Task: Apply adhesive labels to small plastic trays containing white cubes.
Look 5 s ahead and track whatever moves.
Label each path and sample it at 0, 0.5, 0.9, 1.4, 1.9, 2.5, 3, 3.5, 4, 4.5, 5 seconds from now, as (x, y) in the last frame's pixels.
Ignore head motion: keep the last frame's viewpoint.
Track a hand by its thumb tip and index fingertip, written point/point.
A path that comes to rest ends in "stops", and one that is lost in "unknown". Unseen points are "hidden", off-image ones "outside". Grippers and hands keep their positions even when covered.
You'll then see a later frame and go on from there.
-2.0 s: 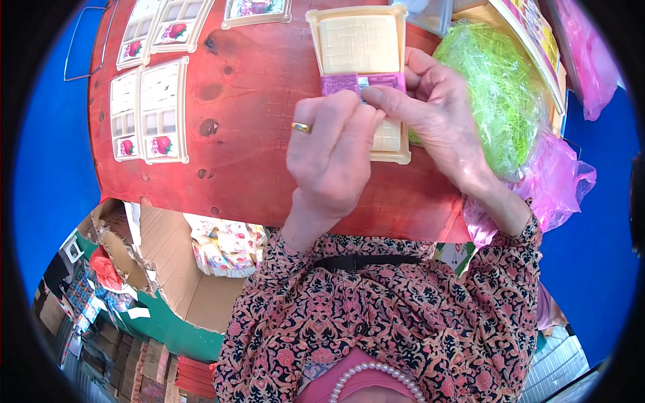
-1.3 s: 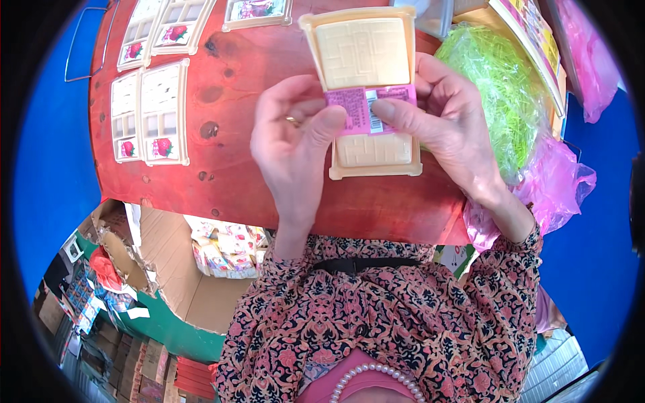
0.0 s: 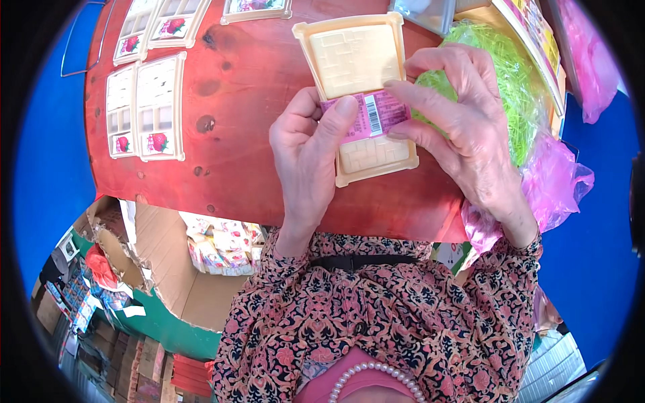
beige plastic tray of white cubes: (363, 104) (373, 103) (371, 109) (378, 112) (376, 107) (363, 82) (364, 80) (359, 80) (359, 80) (351, 79) (348, 78)
pink adhesive label: (368, 115) (376, 114) (374, 120) (379, 127) (374, 119) (374, 98) (373, 103) (369, 102) (370, 99) (368, 95) (373, 89)
left hand: (344, 94)/(353, 90) (351, 94)/(363, 88) (348, 100)/(360, 95) (362, 107)/(366, 98) (349, 95)/(367, 89) (348, 110)/(355, 98) (350, 111)/(354, 95) (349, 112)/(353, 95) (349, 116)/(350, 100) (339, 111)/(347, 98) (332, 110)/(336, 83)
right hand: (407, 132)/(398, 88) (400, 134)/(387, 95) (409, 136)/(399, 95) (411, 126)/(414, 106) (397, 127)/(391, 96) (379, 115)/(382, 91) (382, 102)/(382, 91) (378, 97)/(383, 93) (373, 101)/(377, 95) (375, 100)/(381, 98) (388, 120)/(393, 103)

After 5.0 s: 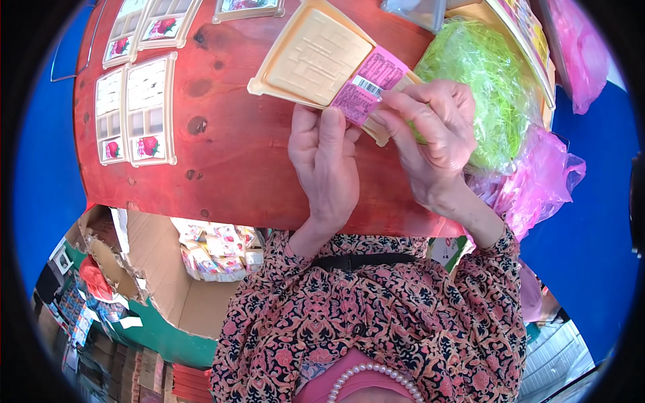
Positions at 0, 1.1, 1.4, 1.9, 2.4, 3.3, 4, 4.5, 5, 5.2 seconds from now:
beige plastic tray of white cubes: (343, 75) (348, 77) (353, 80) (359, 83) (358, 85) (359, 83) (371, 87) (362, 84) (362, 80) (359, 80)
pink adhesive label: (368, 86) (377, 89) (380, 95) (377, 99) (378, 98) (377, 94) (382, 108) (378, 96) stops
left hand: (327, 107)/(331, 80) (339, 113)/(339, 85) (349, 109)/(347, 88) (346, 105)/(351, 90) (357, 116)/(346, 86) (354, 111)/(349, 84) (368, 117)/(360, 88) (357, 109)/(355, 84) (351, 107)/(353, 85) (348, 107)/(353, 83)
right hand: (383, 116)/(388, 99) (370, 122)/(381, 121) (371, 129)/(381, 129) (381, 140)/(383, 134) (379, 122)/(388, 104) (381, 121)/(378, 112) (408, 121)/(388, 92) (394, 126)/(397, 105) (382, 148)/(378, 125) (383, 151)/(376, 126)

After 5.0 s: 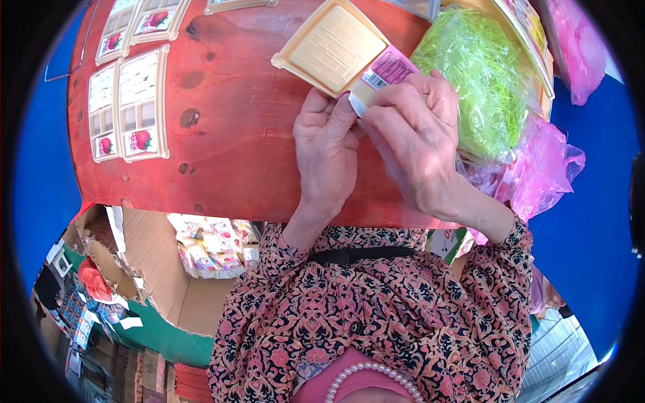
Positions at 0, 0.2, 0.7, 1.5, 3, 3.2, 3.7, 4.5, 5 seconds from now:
beige plastic tray of white cubes: (357, 66) (353, 66) (364, 73) (372, 73) (371, 87) (366, 85) (377, 87) (371, 88) (369, 87)
pink adhesive label: (377, 79) (374, 78) (374, 94) (387, 91) (388, 105) (379, 100) (389, 102) (379, 99) (377, 98)
left hand: (346, 94)/(348, 73) (343, 94)/(347, 70) (355, 96)/(355, 75) (362, 99)/(361, 75) (377, 95)/(368, 76) (353, 86)/(360, 74) (368, 89)/(369, 73) (388, 100)/(367, 70) (384, 108)/(362, 73)
right hand: (378, 136)/(374, 112) (379, 139)/(372, 113) (388, 96)/(387, 71) (395, 100)/(383, 74) (406, 90)/(417, 84) (402, 77)/(412, 75) (401, 80)/(415, 80) (397, 78)/(405, 75) (388, 49)/(393, 37)

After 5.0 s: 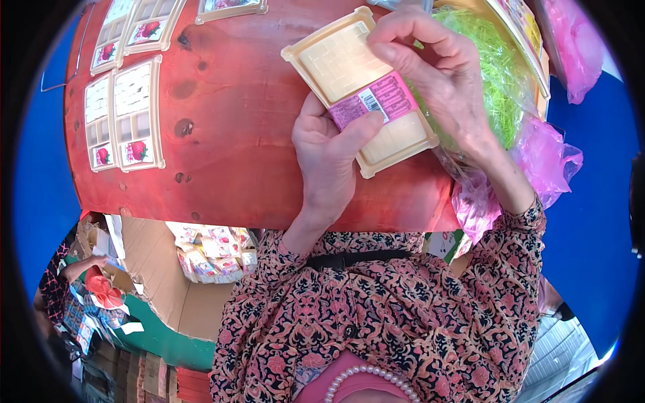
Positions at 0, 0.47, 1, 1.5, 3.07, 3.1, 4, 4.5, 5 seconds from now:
beige plastic tray of white cubes: (364, 93) (369, 94) (343, 83) (323, 80) hidden hidden hidden hidden hidden
pink adhesive label: (373, 104) (380, 108) (354, 95) (338, 93) hidden hidden hidden hidden hidden
sheet of yellow and pink labels: (521, 28) (521, 28) (521, 28) (521, 28) (521, 28) (521, 28) (539, 34) (486, 43) (537, 68)
pink adhesive label: hidden hidden hidden hidden (531, 22) (531, 22) (530, 36) (477, 70) (518, 94)
left hand: (379, 115)/(357, 79) (361, 101)/(359, 74) (326, 83)/(332, 66) (335, 115)/(295, 80) (118, 182)/(102, 171) (131, 144)/(113, 127) (337, 103)/(317, 27) (401, 77)/(395, 45) (453, 93)/(446, 52)
right hand: (383, 54)/(387, 42) (374, 65)/(377, 23) (364, 136)/(351, 65) (375, 117)/(352, 75) (419, 18)/(408, 5) (420, 19)/(409, 6) (502, 51)/(509, 27) (449, 124)/(450, 55) (467, 92)/(472, 39)

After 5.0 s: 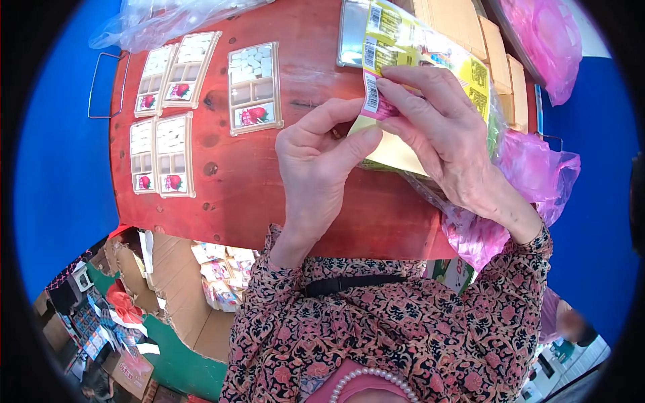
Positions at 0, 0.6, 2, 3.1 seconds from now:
sheet of yellow and pink labels: (423, 86) (397, 82) (377, 80) (424, 115)
pink adhesive label: (418, 113) (389, 98) (372, 92) (424, 136)
left hand: (375, 129)/(369, 99) (317, 90)/(318, 79) (296, 93)/(294, 81) (395, 141)/(394, 129)
right hand: (395, 125)/(382, 83) (424, 149)/(442, 66) (437, 171)/(436, 169) (431, 136)/(416, 118)

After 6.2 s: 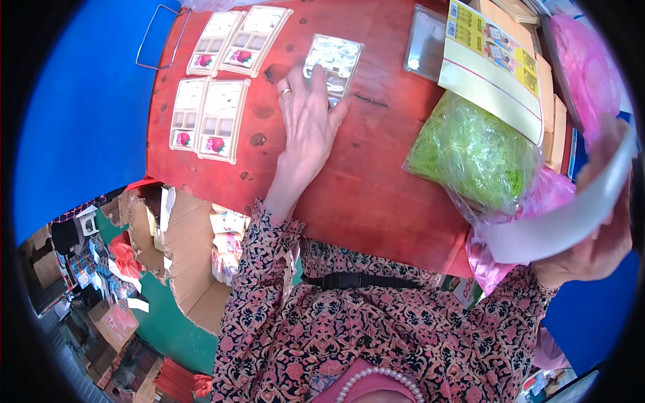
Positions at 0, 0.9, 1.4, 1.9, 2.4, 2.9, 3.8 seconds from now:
beige plastic tray of white cubes: (329, 73) (321, 168) stops
pink adhesive label: (574, 217) (378, 159) (305, 184) (306, 193) (313, 179) (317, 177) (307, 198)
left hand: (342, 101)/(319, 72) (372, 250)/(309, 159) (286, 167)/(279, 143) (273, 175)/(266, 161) (291, 171)/(279, 163) (297, 169)/(284, 160) (287, 204)/(276, 199)
right hand: (617, 246)/(624, 177) (417, 124)/(401, 126) (338, 182)/(322, 132) (354, 212)/(354, 209) (346, 186)/(361, 192) (347, 178)/(362, 186) (337, 190)/(354, 198)

